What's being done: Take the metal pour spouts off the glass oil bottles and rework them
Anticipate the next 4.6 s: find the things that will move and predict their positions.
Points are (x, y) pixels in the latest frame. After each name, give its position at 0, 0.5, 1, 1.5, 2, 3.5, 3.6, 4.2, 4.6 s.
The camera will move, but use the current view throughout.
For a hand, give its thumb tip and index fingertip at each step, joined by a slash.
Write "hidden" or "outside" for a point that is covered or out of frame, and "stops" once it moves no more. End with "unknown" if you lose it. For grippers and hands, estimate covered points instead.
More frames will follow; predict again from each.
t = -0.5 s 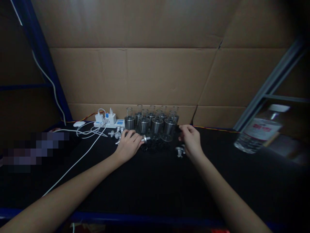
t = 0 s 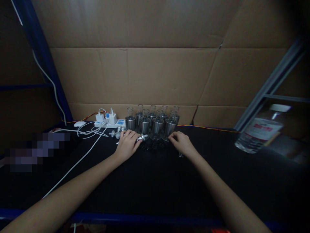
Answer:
metal pour spout: (143, 138) (142, 137) (141, 137) (120, 129) hidden hidden hidden hidden hidden
metal pour spout: (180, 154) (180, 154) (180, 154) (180, 154) (180, 154) (176, 150) (176, 150) (172, 148) (156, 137)
left hand: (141, 140)/(141, 138) (141, 141)/(141, 138) (141, 141)/(140, 135) (120, 127)/(119, 122) (123, 129)/(120, 126) (144, 151)/(148, 149) (144, 152)/(148, 149) (144, 152)/(148, 150) (145, 147)/(148, 142)
right hand: (170, 137)/(170, 139) (167, 142)/(168, 140) (167, 151)/(166, 150) (172, 135)/(173, 139) (178, 136)/(180, 140) (176, 146)/(180, 146) (176, 146)/(180, 145) (176, 142)/(181, 144) (163, 134)/(168, 137)

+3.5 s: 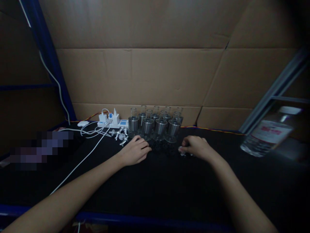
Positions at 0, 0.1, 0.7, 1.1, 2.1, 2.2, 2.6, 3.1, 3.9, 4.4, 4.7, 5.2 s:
metal pour spout: (183, 152) (183, 152) (180, 150) (165, 139) (149, 145) (149, 146) (150, 149) (149, 151) (151, 148) (153, 149) stops
left hand: (148, 152)/(152, 150) (148, 153)/(152, 150) (148, 153)/(152, 151) (149, 148)/(152, 143) (147, 149)/(150, 145) (147, 149)/(149, 145) (151, 155)/(147, 150) (149, 153)/(148, 154) (150, 153)/(149, 153) (153, 161)/(150, 156) (153, 159)/(150, 157) (152, 159)/(150, 159)
right hand: (180, 148)/(184, 148) (180, 148)/(184, 147) (180, 144)/(185, 146) (168, 135)/(173, 138) (153, 148)/(152, 138) (151, 152)/(150, 138) (150, 154)/(147, 140) (150, 153)/(145, 142) (150, 153)/(145, 145) (153, 153)/(148, 150) (152, 153)/(151, 153) (152, 154)/(153, 154)

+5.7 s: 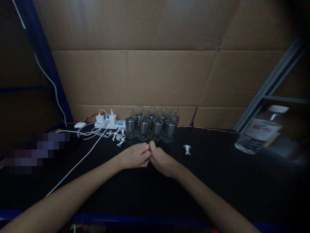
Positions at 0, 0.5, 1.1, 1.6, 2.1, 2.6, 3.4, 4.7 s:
metal pour spout: (149, 149) (150, 147) (149, 151) (145, 147) (140, 138) (137, 136) (137, 136) hidden
left hand: (148, 158)/(146, 157) (147, 154)/(147, 153) (145, 157)/(145, 158) (143, 147)/(146, 144) (143, 145)/(144, 141) (140, 142)/(141, 140) (140, 142)/(141, 141) (142, 150)/(151, 137)
right hand: (149, 155)/(148, 153) (148, 150)/(148, 148) (149, 153)/(147, 154) (146, 150)/(144, 153) (145, 151)/(144, 148) (149, 151)/(141, 149) (146, 152)/(142, 146) (147, 147)/(148, 151)

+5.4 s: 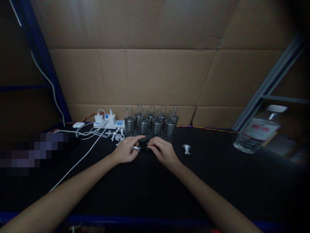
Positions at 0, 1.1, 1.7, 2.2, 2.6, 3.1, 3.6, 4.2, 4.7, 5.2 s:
metal pour spout: (138, 148) (141, 146) (144, 146) stops
left hand: (136, 149)/(146, 137) (138, 148)/(147, 135) (143, 150)/(148, 139) (145, 152)/(146, 145) (144, 150)/(147, 138) (144, 150)/(146, 136) (145, 153)/(147, 139) stops
right hand: (149, 146)/(149, 148) (150, 143)/(148, 144) (148, 146)/(146, 147) (148, 150)/(147, 149) (151, 144)/(150, 146) (148, 148)/(146, 149) (147, 150)/(147, 151) stops

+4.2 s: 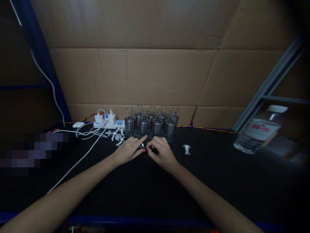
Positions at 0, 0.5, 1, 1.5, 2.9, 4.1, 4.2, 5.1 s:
metal pour spout: (143, 146) (143, 148) (144, 148) (146, 148) (148, 146) (148, 144) (149, 144) (151, 145)
left hand: (144, 151)/(147, 136) (143, 151)/(149, 138) (144, 152)/(149, 137) (145, 152)/(151, 138) (146, 149)/(152, 138) (147, 145)/(144, 144) (147, 146)/(144, 144) (149, 148)/(147, 146)
right hand: (149, 149)/(148, 150) (147, 152)/(146, 152) (149, 151)/(148, 153) (151, 150)/(150, 152) (153, 145)/(152, 146) (151, 144)/(153, 147) (152, 143)/(153, 147) (152, 141)/(155, 145)

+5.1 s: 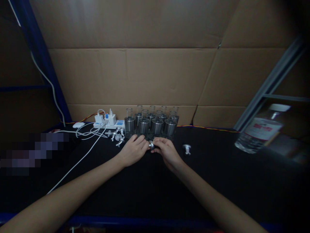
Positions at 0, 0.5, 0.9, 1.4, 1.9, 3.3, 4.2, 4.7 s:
metal pour spout: (151, 146) (151, 146) (153, 147) (151, 146) (148, 145) (144, 139) (143, 140) (147, 146)
left hand: (149, 148)/(147, 146) (149, 148)/(148, 145) (149, 149)/(149, 145) (149, 147)/(147, 144) (147, 146)/(143, 146) (141, 142)/(141, 143) (141, 143)/(141, 140) (144, 147)/(148, 140)
right hand: (153, 141)/(155, 145) (153, 141)/(154, 144) (154, 140)/(155, 144) (154, 140)/(154, 144) (152, 142)/(153, 145) (165, 142)/(164, 141) (159, 145)/(158, 143) (152, 147)/(152, 148)

